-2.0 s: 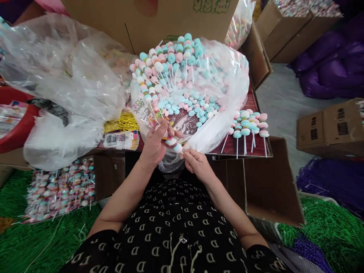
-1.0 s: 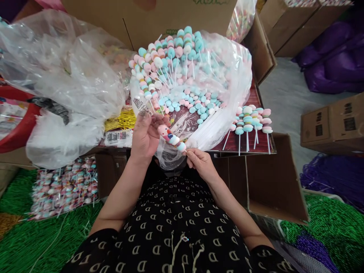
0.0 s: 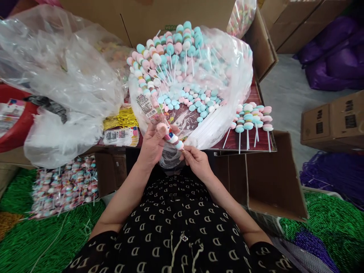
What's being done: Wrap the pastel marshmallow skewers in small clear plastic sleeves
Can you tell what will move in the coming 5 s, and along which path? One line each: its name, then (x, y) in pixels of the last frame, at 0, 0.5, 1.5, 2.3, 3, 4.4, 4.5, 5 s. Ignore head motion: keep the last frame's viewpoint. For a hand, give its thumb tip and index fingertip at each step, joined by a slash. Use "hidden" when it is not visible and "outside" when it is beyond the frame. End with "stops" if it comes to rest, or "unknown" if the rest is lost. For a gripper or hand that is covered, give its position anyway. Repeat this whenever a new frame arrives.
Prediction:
pastel marshmallow skewer: (172, 138) (172, 136) (175, 138) (199, 116) (190, 122) (184, 144) stops
clear printed plastic sleeve: (155, 118) (152, 115) (155, 118) (170, 134) (166, 131) (164, 133) stops
left hand: (168, 126)/(166, 125) (154, 116)/(161, 116) (159, 118)/(160, 122) (166, 124)/(163, 124) (149, 113)/(151, 124) (152, 113)/(150, 122) (154, 113)/(151, 124) (154, 116)/(151, 121)
right hand: (182, 150)/(178, 151) (182, 149)/(178, 150) (185, 150)/(181, 152) (187, 135)/(190, 142) (187, 139)/(184, 140) (201, 154)/(198, 154) (200, 153)/(197, 154) (199, 153)/(195, 153)

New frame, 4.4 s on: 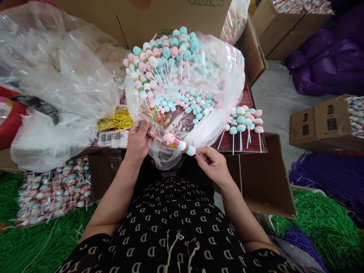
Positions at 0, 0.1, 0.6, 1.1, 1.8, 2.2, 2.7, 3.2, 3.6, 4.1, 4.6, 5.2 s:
pastel marshmallow skewer: (180, 146) (181, 145) (179, 145) (174, 140) (167, 136) (166, 133) (168, 129) (176, 131) (176, 132) (176, 133) (177, 132) (179, 134)
clear printed plastic sleeve: (161, 135) (162, 135) (162, 137) (159, 127) (160, 130) (160, 127) (166, 124) (175, 126) (177, 128) (176, 129) (177, 129) (180, 130)
left hand: (149, 115)/(147, 124) (150, 116)/(147, 126) (151, 118)/(148, 123) (166, 124)/(169, 124) (161, 124)/(166, 119) (175, 137)/(175, 131) (179, 139)/(176, 137) (182, 145)/(179, 146) (180, 145)/(178, 147) (180, 144)/(178, 146) (181, 143)/(177, 148) (181, 144)/(179, 144)
right hand: (197, 155)/(194, 155) (196, 154)/(193, 156) (195, 154)/(191, 155) (186, 150)/(182, 150) (181, 154)/(175, 152) (178, 151)/(172, 152) (185, 145)/(180, 142) (183, 143)/(177, 142) (182, 143)/(177, 142) (181, 142)/(177, 143) (180, 145)/(178, 147) (184, 144)/(179, 143)

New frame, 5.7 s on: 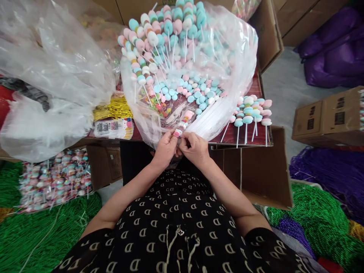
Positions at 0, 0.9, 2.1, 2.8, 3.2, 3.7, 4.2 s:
pastel marshmallow skewer: (182, 127) (179, 120) (179, 110) (165, 117) (167, 115) (161, 116) (163, 116)
clear printed plastic sleeve: (184, 123) (179, 117) (177, 104) (163, 115) (165, 112) (158, 112) (161, 114)
left hand: (181, 131)/(181, 131) (177, 126)/(173, 129) (176, 128)/(175, 132) (171, 122)/(176, 122) (176, 121)/(181, 128) (172, 127)/(169, 139) (162, 118)/(171, 122)
right hand: (185, 138)/(180, 138) (169, 139)/(173, 146) (181, 134)/(178, 128) (181, 137)/(175, 131) (176, 138)/(174, 140) (177, 139)/(176, 127) (175, 142)/(169, 130)

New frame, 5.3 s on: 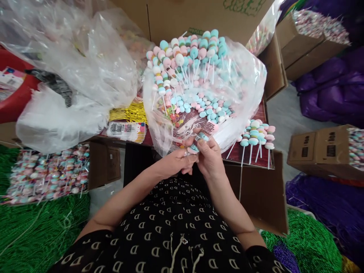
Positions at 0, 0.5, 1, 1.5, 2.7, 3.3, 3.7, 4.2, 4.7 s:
pastel marshmallow skewer: (198, 142) (179, 131) (111, 117) (113, 117) (120, 110) (137, 110) (137, 109) (123, 107) (124, 108)
clear printed plastic sleeve: (199, 140) (180, 129) (110, 115) (112, 115) (119, 108) (136, 107) (137, 107) (122, 105) (123, 105)
gold twist tie: hidden hidden hidden hidden (147, 117) (145, 121) (144, 122) (136, 121) (137, 121)
left hand: (204, 158)/(196, 163) (177, 142)/(173, 148) (119, 120)/(125, 131) (122, 121)/(127, 131) (129, 115)/(134, 126) (144, 120)/(142, 128) (141, 114)/(143, 129) (125, 112)/(135, 123) (129, 112)/(136, 123)
right hand: (198, 136)/(186, 129) (170, 133)/(177, 130) (144, 116)/(142, 117) (147, 113)/(146, 115) (149, 112)/(148, 114) (147, 121)/(146, 123) (146, 122)/(146, 123) (139, 117)/(139, 122) (141, 119)/(140, 122)

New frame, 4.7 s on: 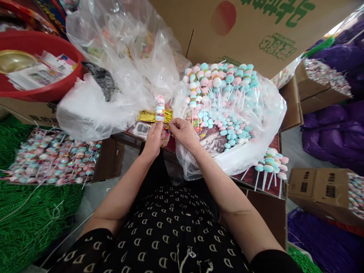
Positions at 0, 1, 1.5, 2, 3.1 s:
pastel marshmallow skewer: (160, 111) (158, 111) (164, 113) (185, 123) (208, 136)
clear printed plastic sleeve: (160, 109) (158, 108) (164, 110) (186, 120) (209, 133)
gold twist tie: (166, 126) (168, 129) (170, 129) (184, 137) (201, 151)
right hand: (170, 125)/(168, 127) (174, 119)/(173, 123) (172, 129)/(169, 128) (185, 140)/(181, 139) (202, 148)/(199, 153)

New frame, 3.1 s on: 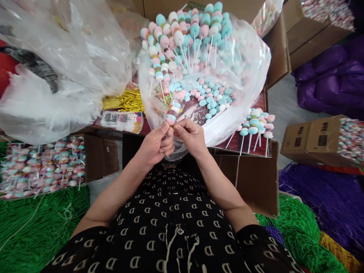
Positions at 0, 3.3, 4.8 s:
clear printed plastic sleeve: hidden (129, 122) (193, 135)
left hand: (171, 117)/(169, 137) (129, 117)/(127, 115) (189, 129)/(178, 139)
right hand: (171, 125)/(173, 131) (277, 169)/(285, 176) (205, 132)/(201, 137)

